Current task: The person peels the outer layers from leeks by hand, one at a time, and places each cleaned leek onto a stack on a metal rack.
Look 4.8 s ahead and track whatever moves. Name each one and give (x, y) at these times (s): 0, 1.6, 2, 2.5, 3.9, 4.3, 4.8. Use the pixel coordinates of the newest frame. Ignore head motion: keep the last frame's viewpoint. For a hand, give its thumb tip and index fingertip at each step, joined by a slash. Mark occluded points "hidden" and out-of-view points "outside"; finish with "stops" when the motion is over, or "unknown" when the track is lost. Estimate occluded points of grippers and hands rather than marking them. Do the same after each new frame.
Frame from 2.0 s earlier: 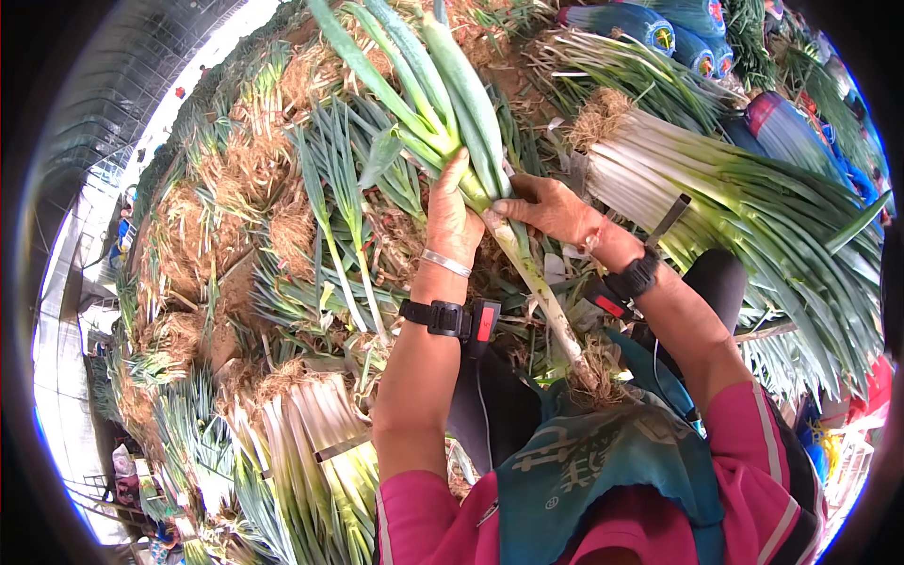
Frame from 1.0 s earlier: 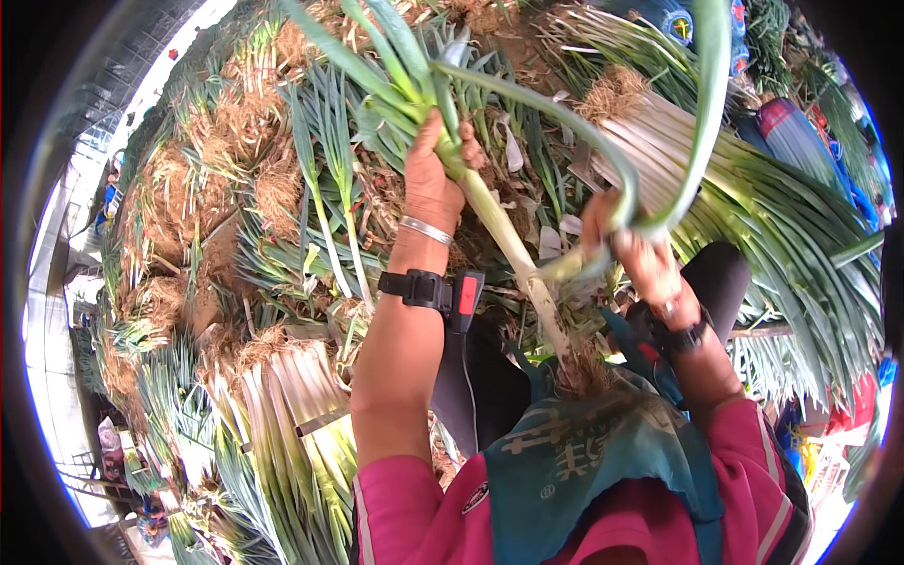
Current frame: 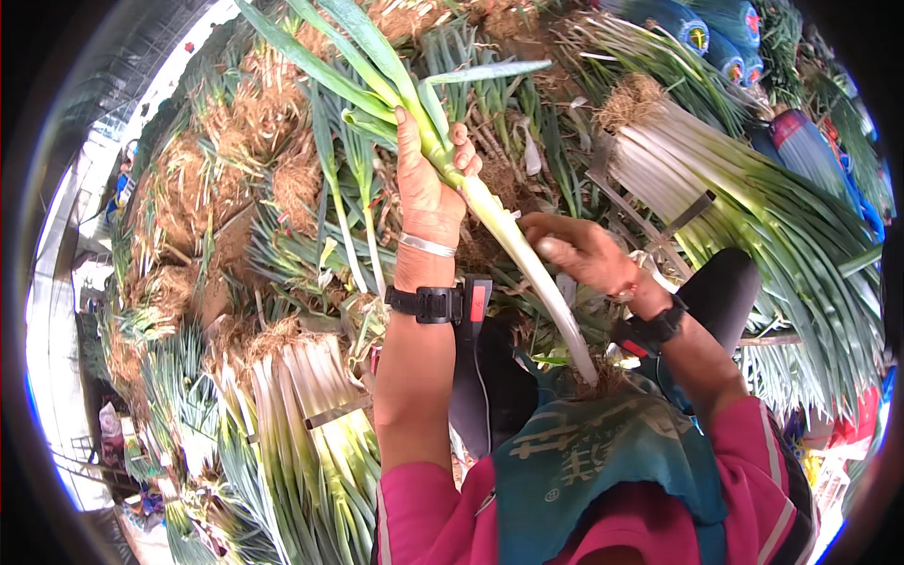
leek with long white stalk: (469, 188) (423, 175) (405, 220) (497, 144) (435, 215) (404, 211) (452, 193)
left hand: (381, 117)/(435, 122) (406, 142)/(431, 149) (328, 184)/(365, 182) (448, 103)/(474, 107) (352, 163)/(389, 161) (313, 192)/(345, 185) (337, 166)/(354, 170)
right hand: (540, 246)/(531, 231) (591, 285)/(583, 285) (656, 380)/(649, 376) (565, 245)/(554, 219) (654, 365)/(651, 371) (657, 377)/(654, 370) (628, 244)/(610, 243)

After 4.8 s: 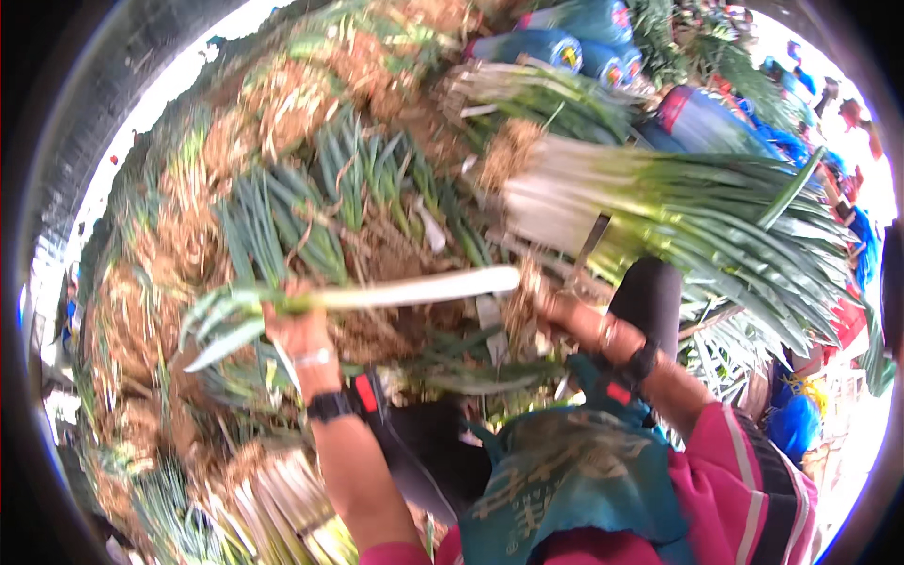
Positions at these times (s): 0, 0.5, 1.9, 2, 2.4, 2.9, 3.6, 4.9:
leek with long white stalk: (360, 297) (371, 336) (658, 29) (626, 28) (703, 60) (683, 122) (643, 156) (661, 163)
left hand: (258, 290)/(274, 291) (298, 291)/(311, 293) (483, 194)/(509, 165) (488, 220)/(505, 203) (474, 189)/(471, 187) (572, 156)/(571, 154) (571, 171)/(572, 164) (566, 167)/(569, 149)
right hand: (534, 295)/(522, 297) (601, 407)/(613, 423) (628, 22)/outside outside (721, 74)/(708, 47) (705, 134)/(692, 113) (661, 166)/(650, 149) (702, 166)/(719, 163)

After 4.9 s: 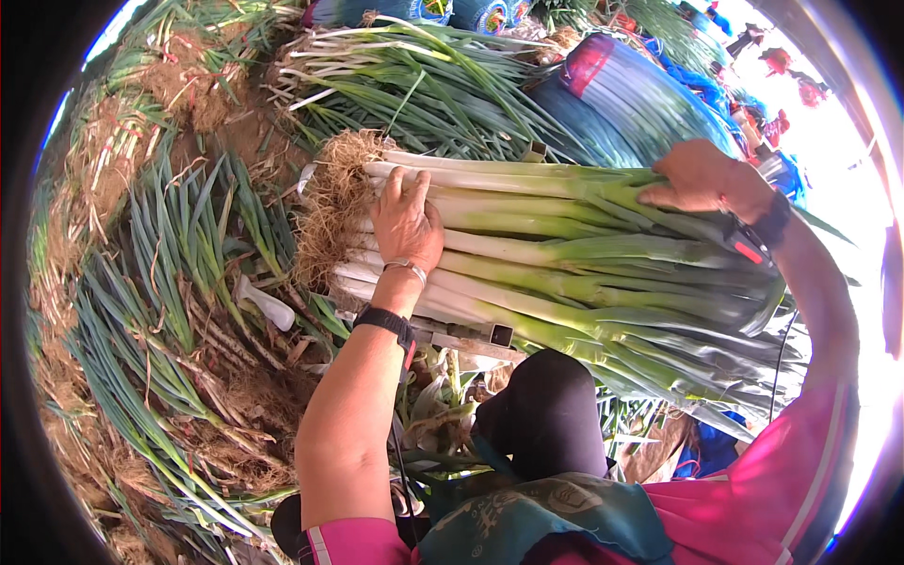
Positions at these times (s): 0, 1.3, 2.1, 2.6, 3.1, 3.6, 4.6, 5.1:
leek with long white stalk: (579, 181) (556, 191) (544, 188) (535, 185) (534, 190) (534, 192) (536, 200) (536, 200)
left hand: (422, 204)/(425, 173) (421, 213)/(416, 203) (430, 204)/(431, 193) (433, 203)/(429, 196) (433, 204)/(431, 197) (425, 200)/(430, 170) (433, 210)/(435, 185) (436, 207)/(438, 183)
right hand: (650, 194)/(673, 182) (574, 215)/(573, 183) (574, 211)/(573, 186) (579, 197)/(550, 173) (576, 203)/(547, 184) (567, 202)/(539, 188) (574, 234)/(550, 189) (595, 246)/(584, 190)

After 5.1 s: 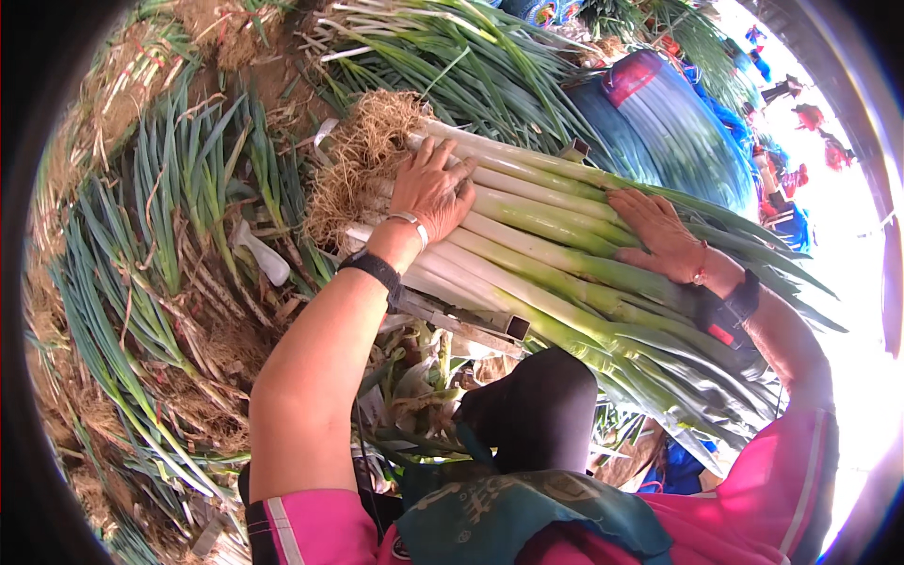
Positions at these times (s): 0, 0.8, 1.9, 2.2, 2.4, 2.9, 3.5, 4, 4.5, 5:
left hand: (465, 186)/(471, 162) (458, 187)/(463, 163) (463, 206)/(461, 200) (471, 208)/(472, 198) (468, 210)/(467, 199) (477, 180)/(465, 159) (458, 187)/(455, 159) (478, 424)/(448, 360) (159, 499)/(114, 480) (141, 474)/(108, 459)
right hand: (619, 257)/(616, 199) (605, 261)/(612, 203) (587, 226)/(595, 194) (589, 244)/(599, 199) (586, 245)/(598, 199) (588, 248)/(598, 204) (578, 239)/(585, 193) (608, 215)/(589, 174) (244, 449)/(235, 423) (233, 396)/(231, 381)

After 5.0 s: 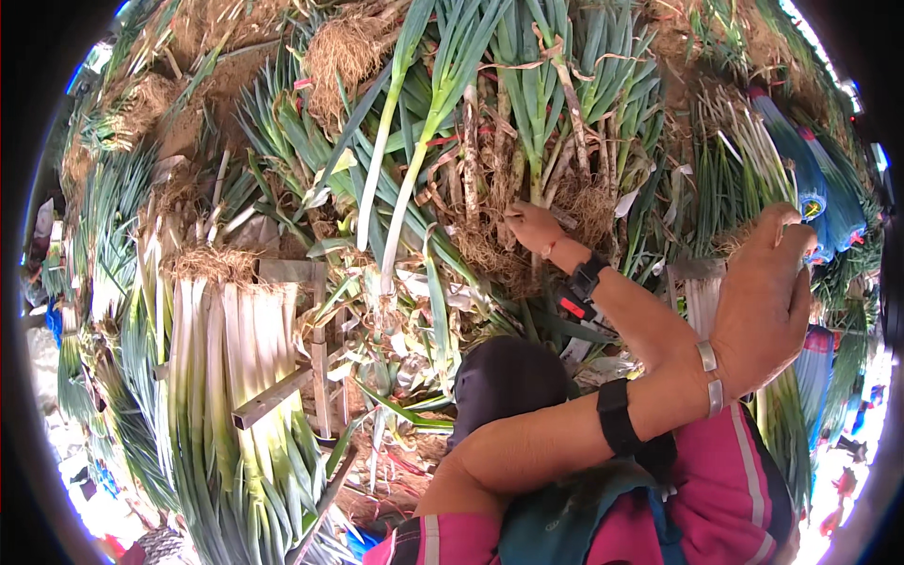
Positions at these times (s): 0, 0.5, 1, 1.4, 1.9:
leek with dirty outer skin: (537, 169) (552, 163) (604, 88) (679, 225) (741, 361)
left hand: (793, 272)/(806, 238) (801, 259)/(806, 238) (800, 310)/(806, 299) (738, 265)/(716, 234) (739, 357)/(739, 336)
right hand: (507, 218)/(507, 207) (507, 211)/(521, 227) (675, 191)/(638, 190) (721, 368)/(700, 363) (699, 493)/(685, 493)

